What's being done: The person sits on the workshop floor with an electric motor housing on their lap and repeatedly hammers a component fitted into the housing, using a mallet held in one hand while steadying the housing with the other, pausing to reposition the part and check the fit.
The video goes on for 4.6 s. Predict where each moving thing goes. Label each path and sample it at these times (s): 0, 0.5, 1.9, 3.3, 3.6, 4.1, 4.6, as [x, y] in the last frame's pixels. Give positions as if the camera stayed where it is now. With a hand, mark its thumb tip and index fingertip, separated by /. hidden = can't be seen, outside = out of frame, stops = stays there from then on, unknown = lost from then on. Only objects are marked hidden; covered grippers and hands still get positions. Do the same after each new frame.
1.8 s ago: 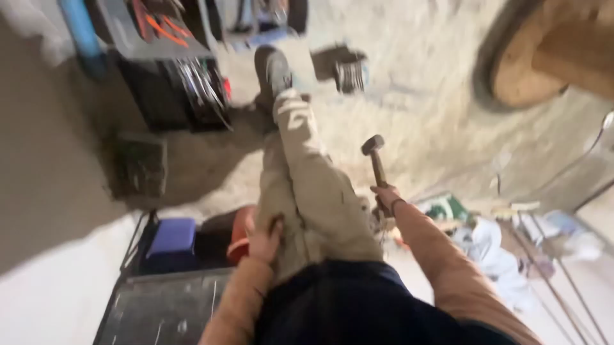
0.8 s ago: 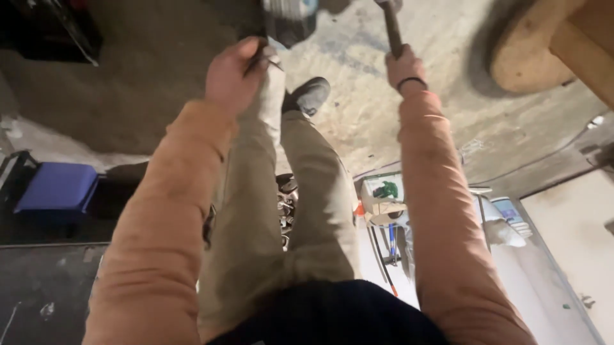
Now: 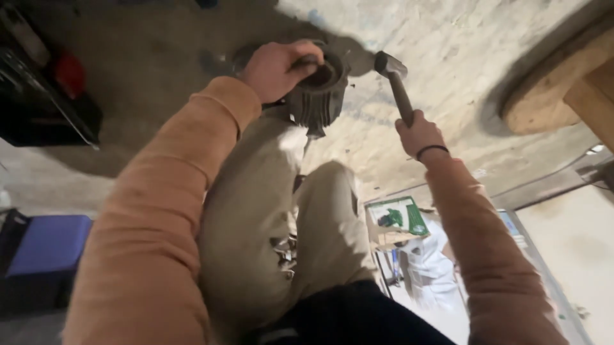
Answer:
short sledge hammer with wooden handle: [398, 89] [409, 89] [407, 98] [403, 102] stops
dark steel chisel: [306, 63] [308, 79] [313, 77] [313, 73] [312, 77] [317, 82] [321, 88]
left hand: [313, 68]/[319, 58] [315, 87]/[320, 77] [314, 85]/[323, 70] [311, 82]/[321, 66] [310, 86]/[317, 69] [320, 86]/[325, 75] [323, 93]/[329, 83]
right hand: [397, 120]/[414, 116] [411, 119]/[428, 123] [409, 140]/[424, 126] [401, 146]/[420, 128] [399, 145]/[420, 126] [397, 145]/[419, 125] [392, 144]/[411, 132]

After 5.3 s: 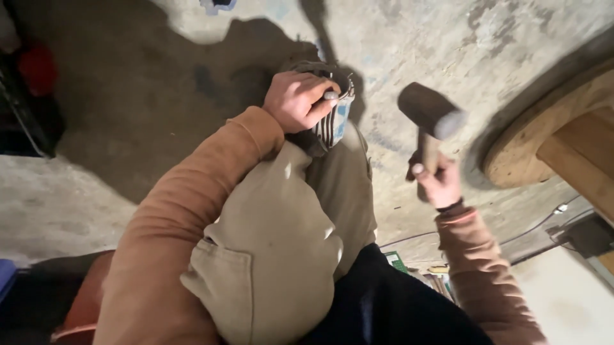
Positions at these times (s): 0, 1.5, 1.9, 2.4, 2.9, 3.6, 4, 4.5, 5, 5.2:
short sledge hammer with wooden handle: [429, 140] [388, 126] [382, 123] [380, 123] [397, 124] [402, 134] [461, 173] [430, 83] [430, 94] [430, 93]
dark steel chisel: [329, 96] [326, 94] [326, 95] [326, 96] [326, 94] [327, 98] [325, 95] [326, 84] [308, 25] [314, 52]
left hand: [334, 100]/[334, 91] [327, 97]/[325, 89] [327, 101]/[326, 86] [327, 101]/[325, 89] [323, 100]/[322, 89] [326, 103]/[324, 90] [326, 103]/[323, 88] [328, 92]/[328, 83] [305, 33]/[317, 25] [317, 61]/[323, 45]
right hand: [415, 162]/[413, 157] [393, 161]/[409, 141] [387, 151]/[400, 136] [388, 156]/[401, 134] [396, 156]/[406, 138] [391, 164]/[392, 158] [408, 154]/[405, 140] [429, 112]/[417, 115] [429, 108]/[416, 119] [426, 107]/[416, 119]

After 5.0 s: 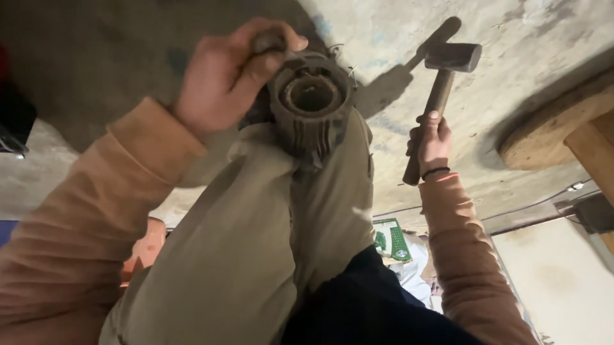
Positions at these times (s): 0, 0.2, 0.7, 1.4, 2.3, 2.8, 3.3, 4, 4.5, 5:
short sledge hammer with wooden handle: [440, 94] [441, 92] [441, 93] [442, 92] [438, 91] [434, 91] [438, 88] [368, 159] [370, 131] [372, 125]
dark steel chisel: [271, 43] [286, 65] [307, 84] [301, 93] [307, 103] [307, 96] [313, 86] hidden hidden [308, 95]
left hand: [267, 54]/[282, 43] [290, 78]/[299, 56] [311, 95]/[321, 75] [302, 104]/[314, 85] [305, 114]/[317, 88] [305, 106]/[314, 83] [312, 96]/[320, 76] [301, 113]/[320, 84] [299, 108]/[317, 79] [304, 104]/[318, 80]
right hand: [436, 111]/[420, 120] [433, 110]/[421, 120] [433, 109]/[420, 120] [434, 109]/[420, 119] [430, 106]/[417, 118] [427, 106]/[414, 118] [428, 105]/[416, 117] [379, 185]/[385, 161] [389, 168]/[402, 143] [381, 167]/[388, 152]

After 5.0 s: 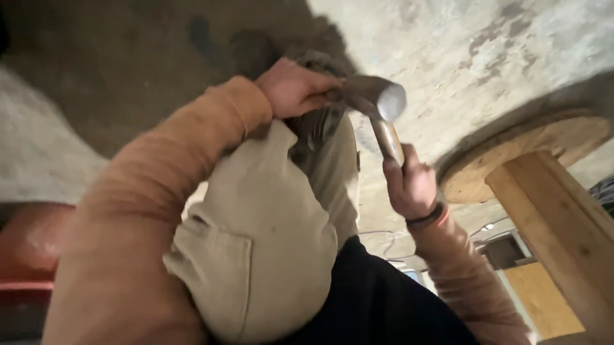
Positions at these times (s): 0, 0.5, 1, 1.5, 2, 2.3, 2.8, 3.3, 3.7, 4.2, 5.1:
short sledge hammer with wooden handle: [383, 127] [419, 128] [391, 136] [388, 129] [425, 150] [369, 149] [420, 152] [366, 131] [362, 122] [377, 112] [378, 109]
dark steel chisel: [333, 95] [320, 55] [328, 86] [330, 84] [332, 96] [332, 98] [331, 100] [331, 94] [330, 89] [330, 83] [330, 79]
left hand: [329, 102]/[342, 84] [321, 69]/[334, 56] [329, 97]/[342, 80] [330, 95]/[341, 78] [333, 103]/[338, 90] [327, 108]/[337, 90] [328, 109]/[334, 92] [329, 105]/[329, 88] [327, 95]/[339, 76] [335, 91]/[331, 75] [334, 85]/[329, 76]
right hand: [388, 161]/[393, 150] [425, 151]/[398, 155] [396, 146]/[378, 155] [394, 143]/[374, 151] [426, 172]/[416, 156] [385, 171]/[385, 151] [406, 174]/[405, 155] [373, 158]/[381, 142] [373, 153]/[381, 137] [387, 148]/[396, 133] [388, 147]/[395, 133]

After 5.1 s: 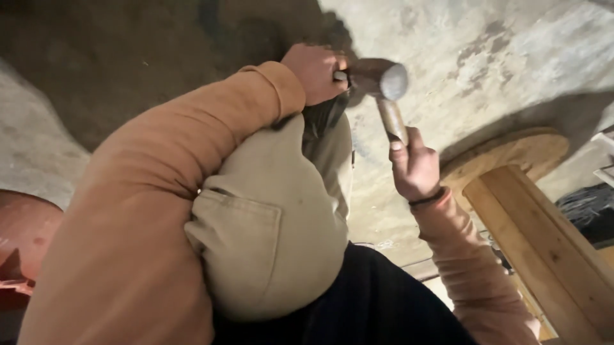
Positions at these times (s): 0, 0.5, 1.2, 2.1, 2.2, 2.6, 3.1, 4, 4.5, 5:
short sledge hammer with wooden handle: [386, 105] [408, 102] [475, 148] [421, 116] [417, 116] [395, 113] [395, 107] [396, 99] stops
dark steel chisel: [340, 76] [338, 73] [340, 76] [334, 79] [333, 80] [325, 89] [320, 70] [311, 29] [294, 51] [293, 69]
left hand: [343, 81]/[338, 73] [342, 78]/[342, 68] [345, 82]/[347, 69] [340, 81]/[341, 72] [338, 80]/[346, 67] [347, 94]/[344, 82] unknown
right hand: [393, 141]/[399, 130] [413, 143]/[409, 136] [416, 158]/[406, 149] [420, 147]/[406, 139] [419, 148]/[405, 142] [402, 137]/[389, 142] [399, 121]/[383, 129] [388, 115]/[411, 99] [322, 131]/[357, 77] [315, 131]/[363, 102]

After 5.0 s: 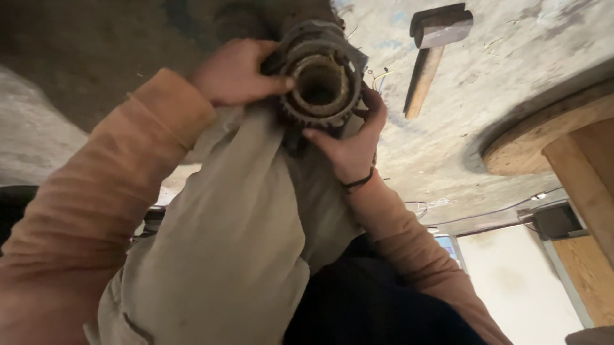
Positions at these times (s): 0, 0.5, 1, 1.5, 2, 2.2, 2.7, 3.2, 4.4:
finned electric motor housing: [320, 80] [314, 79] [319, 79] [319, 79] [319, 82] [316, 83] [318, 81] [313, 79] [295, 98]
dark steel chisel: [272, 61] [272, 53] [271, 45] [291, 29] [299, 62] [300, 65] stops
left hand: [288, 88]/[282, 55] [277, 58]/[269, 26] [286, 52]/[277, 19] [303, 43]/[311, 26] [305, 72]/[316, 49] [305, 76]/[316, 55] [306, 78]/[318, 56] [304, 80]/[319, 55] [300, 81]/[310, 64]
right hand: [307, 132]/[368, 87] [345, 118]/[375, 86] [333, 112]/[375, 60] [322, 122]/[384, 69] [318, 130]/[364, 76] [319, 132]/[364, 79] [319, 134]/[362, 81] [316, 131]/[362, 78] [430, 105]/[445, 85]

